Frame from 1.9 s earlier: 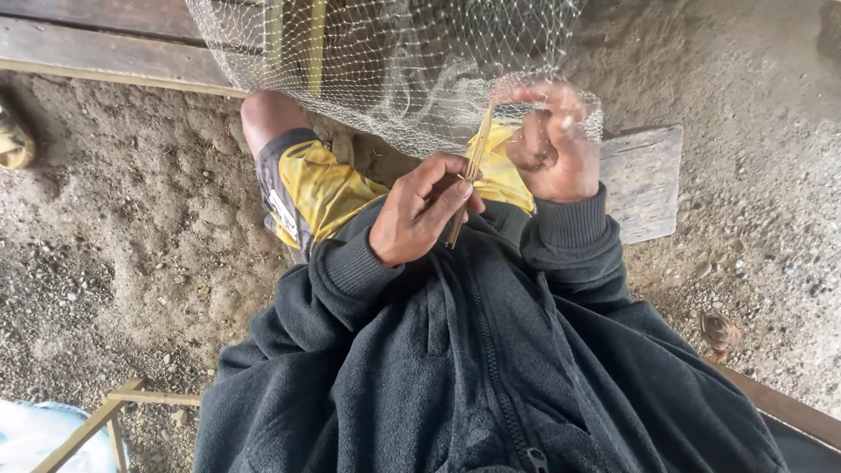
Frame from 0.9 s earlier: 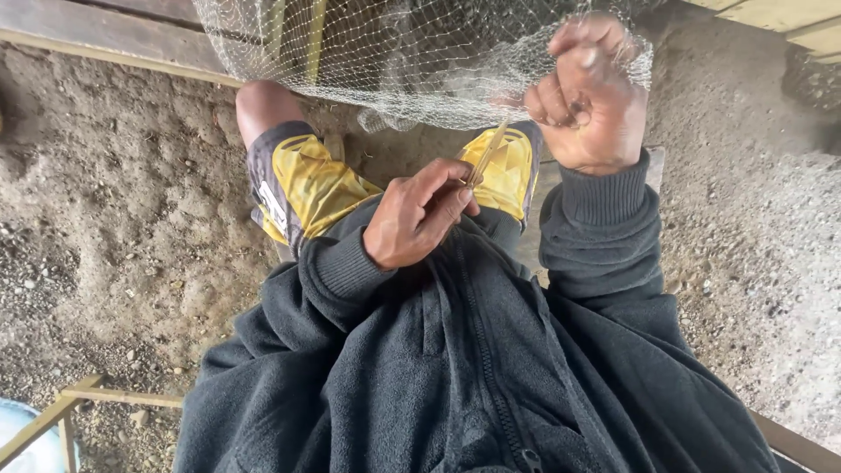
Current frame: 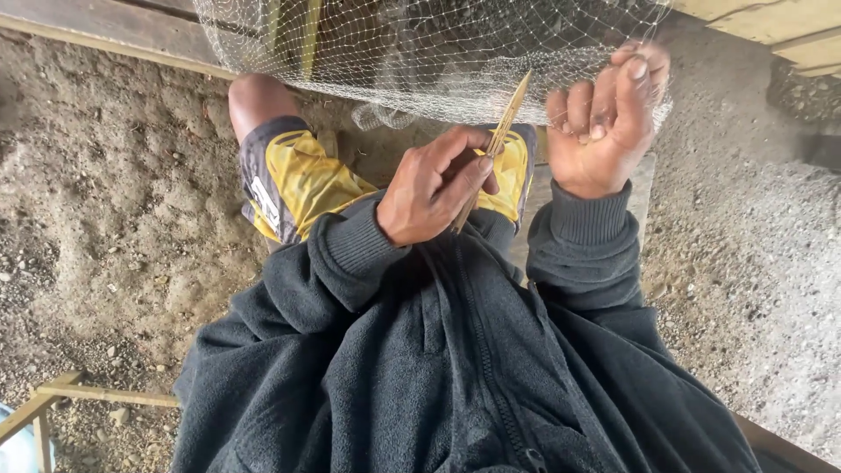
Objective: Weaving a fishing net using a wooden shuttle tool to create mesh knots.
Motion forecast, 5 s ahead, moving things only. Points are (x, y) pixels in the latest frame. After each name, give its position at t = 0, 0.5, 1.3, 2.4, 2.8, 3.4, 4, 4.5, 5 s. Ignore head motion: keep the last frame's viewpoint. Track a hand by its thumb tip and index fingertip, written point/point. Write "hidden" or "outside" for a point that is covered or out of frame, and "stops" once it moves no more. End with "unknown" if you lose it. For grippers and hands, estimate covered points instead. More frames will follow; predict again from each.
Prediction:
wooden netting shuttle: (494, 150) (507, 151) (537, 165) (492, 121) (497, 110) (606, 137) (650, 350) (663, 345) (642, 318)
white mesh fishing net: (427, 59) (434, 58) (437, 55) (427, 38) (426, 27) (409, 15) (401, 37) (400, 43) (398, 47)
left hand: (487, 162)/(490, 157) (504, 153)/(509, 160) (533, 167)/(537, 175) (424, 110)/(467, 117) (444, 107)/(473, 96) (590, 133)/(600, 118) (647, 322)/(645, 318) (649, 336)/(663, 335) (627, 314)/(648, 314)
right hand: (632, 71)/(627, 64) (634, 80)/(628, 78) (617, 90)/(615, 90) (577, 109)/(553, 75) (562, 124)/(547, 88) (529, 138)/(534, 131) (513, 151)/(525, 127) (502, 140)/(518, 109) (564, 140)/(522, 124)

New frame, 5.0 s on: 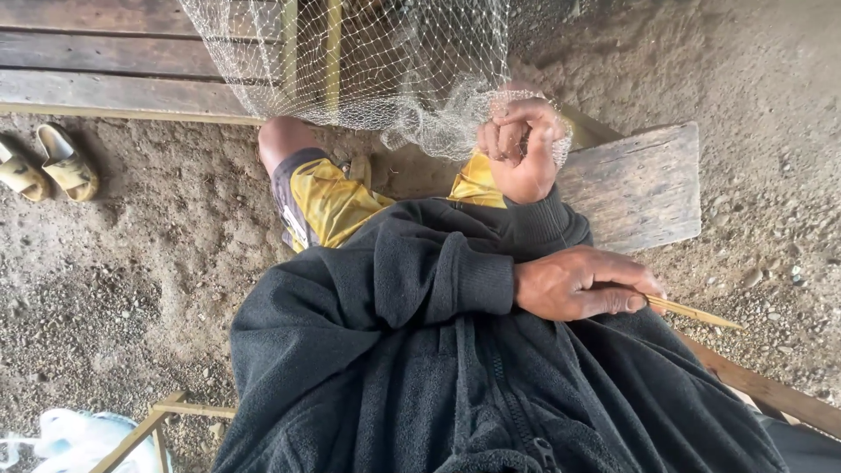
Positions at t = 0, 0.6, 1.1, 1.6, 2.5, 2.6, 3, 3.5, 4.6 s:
wooden netting shuttle: (660, 304) (642, 300) (635, 312) (627, 316) (564, 174) (555, 155) (517, 67) (499, 51) (493, 71)
white mesh fishing net: (372, 72) (366, 72) (366, 70) (364, 67) outside outside (428, 110) (424, 102) (330, 30)
left hand: (642, 301)/(667, 299) (626, 301)/(648, 299) (626, 309)/(653, 311) (609, 317)/(631, 315) (564, 65)/(506, 55) outside/(513, 57) outside/(485, 31) outside/(465, 32) (511, 158)/(510, 144)
right hand: (549, 128)/(506, 120) (484, 129)/(486, 112) (525, 125)/(493, 116) (485, 123)/(490, 117) (509, 113)/(514, 115) (507, 112)/(514, 113) (499, 108)/(503, 107) (504, 116)/(507, 118) (476, 144)/(473, 109)

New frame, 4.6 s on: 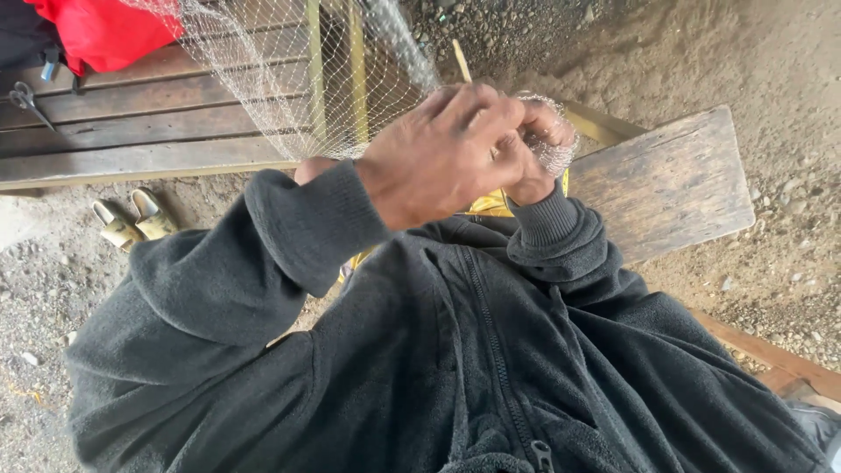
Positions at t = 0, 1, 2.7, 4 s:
wooden netting shuttle: (473, 92) (443, 212) (485, 266) (437, 147)
white mesh fishing net: (335, 79) (368, 102) (375, 106) (371, 93)
left hand: (503, 169)/(499, 156) (447, 207)/(449, 167) (493, 255)/(521, 221) (441, 138)/(447, 135)
right hand: (480, 159)/(475, 128) (501, 125)/(503, 119) (509, 152)/(507, 134) (539, 122)/(521, 126)

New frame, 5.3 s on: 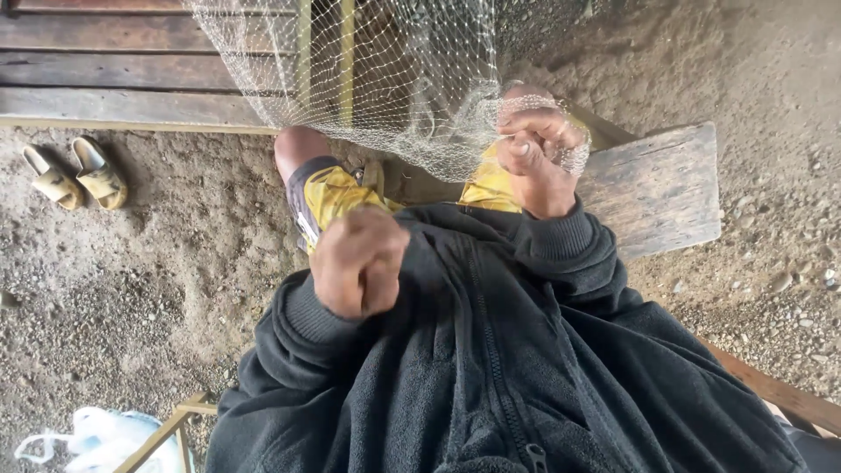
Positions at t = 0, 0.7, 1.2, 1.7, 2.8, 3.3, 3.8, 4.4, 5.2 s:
wooden netting shuttle: hidden (354, 179) (344, 225) (464, 288) (507, 255) (518, 252) (523, 248) (431, 125) (456, 121)
white mesh fishing net: (374, 79) (367, 78) (365, 84) (369, 86) (366, 76) (362, 71) (366, 67) (369, 59) (353, 52)
left hand: (414, 259)/(427, 250) (411, 183)/(433, 182) (408, 222)/(434, 212) (485, 275)/(510, 260) (581, 293)/(570, 215) (588, 290)/(577, 220) (587, 277)/(575, 209) (445, 120)/(478, 111) (471, 135)/(496, 114)
right hand: (513, 140)/(502, 129) (490, 145)/(493, 131) (487, 147)/(488, 137) (493, 155)/(491, 149) (491, 140)/(500, 125) (507, 134)/(500, 114) (518, 125)/(510, 114) (537, 118)/(529, 130) (511, 131)/(504, 135)

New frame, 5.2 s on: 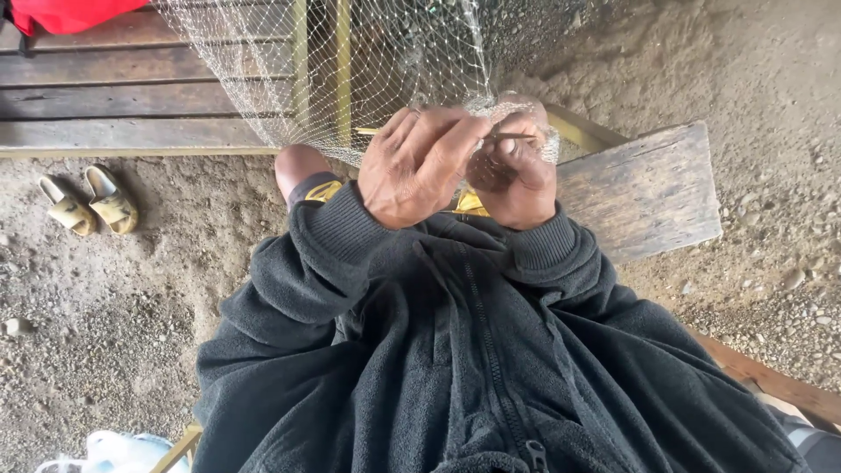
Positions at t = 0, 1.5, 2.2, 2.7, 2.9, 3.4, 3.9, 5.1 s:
wooden netting shuttle: (447, 133) (459, 305) (470, 300) (478, 297) (483, 290) (499, 274) (488, 238) (495, 177)
white mesh fishing net: (348, 72) (356, 97) (350, 91) (353, 92) (352, 86) (352, 91) (359, 89) (403, 104)
left hand: (462, 146)/(484, 125) (472, 291)/(508, 272) (414, 264)/(454, 233) (498, 303)/(536, 276) (507, 293)/(546, 263) (523, 272)/(545, 250) (515, 250)/(513, 194) (338, 148)/(358, 151)
right hand: (502, 141)/(497, 145) (482, 148)/(481, 141) (485, 147)/(481, 145) (478, 146)/(481, 142) (495, 140)/(494, 132) (480, 149)/(486, 144) (499, 122)/(505, 99) (552, 124)/(519, 137)

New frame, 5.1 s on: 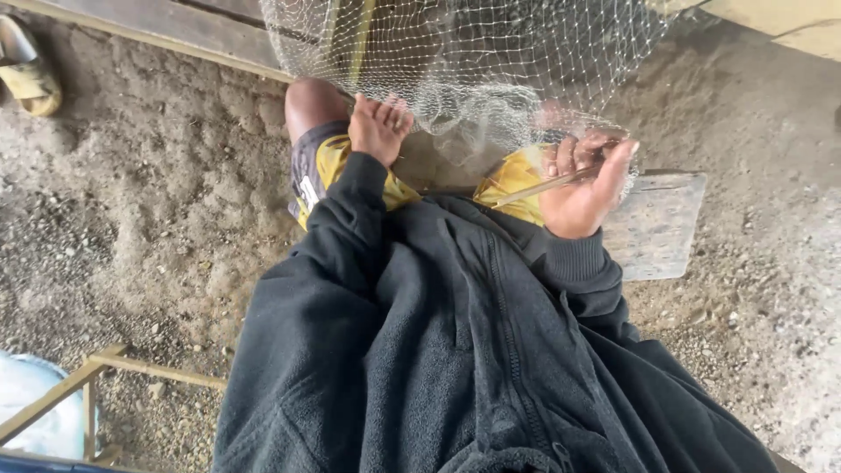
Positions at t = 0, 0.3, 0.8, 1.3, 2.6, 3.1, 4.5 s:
wooden netting shuttle: (552, 183) (561, 185) (539, 148) (510, 113) (479, 142) (418, 162) (542, 228)
white mesh fishing net: (460, 72) (472, 73) (440, 67) (413, 47) (361, 33) (356, 26) (379, 38)
left hand: (357, 95)/(376, 104) (349, 80)/(357, 79) (249, 44)/(255, 53) (297, 84)/(306, 95) (467, 154)/(478, 123) (413, 172)/(424, 155) (530, 221)/(556, 224)
right hand: (633, 147)/(590, 149) (643, 152)/(604, 153) (604, 103)/(571, 116) (563, 66)/(535, 83) (521, 107)/(503, 117) (546, 61)/(497, 62) (535, 58)/(511, 67)

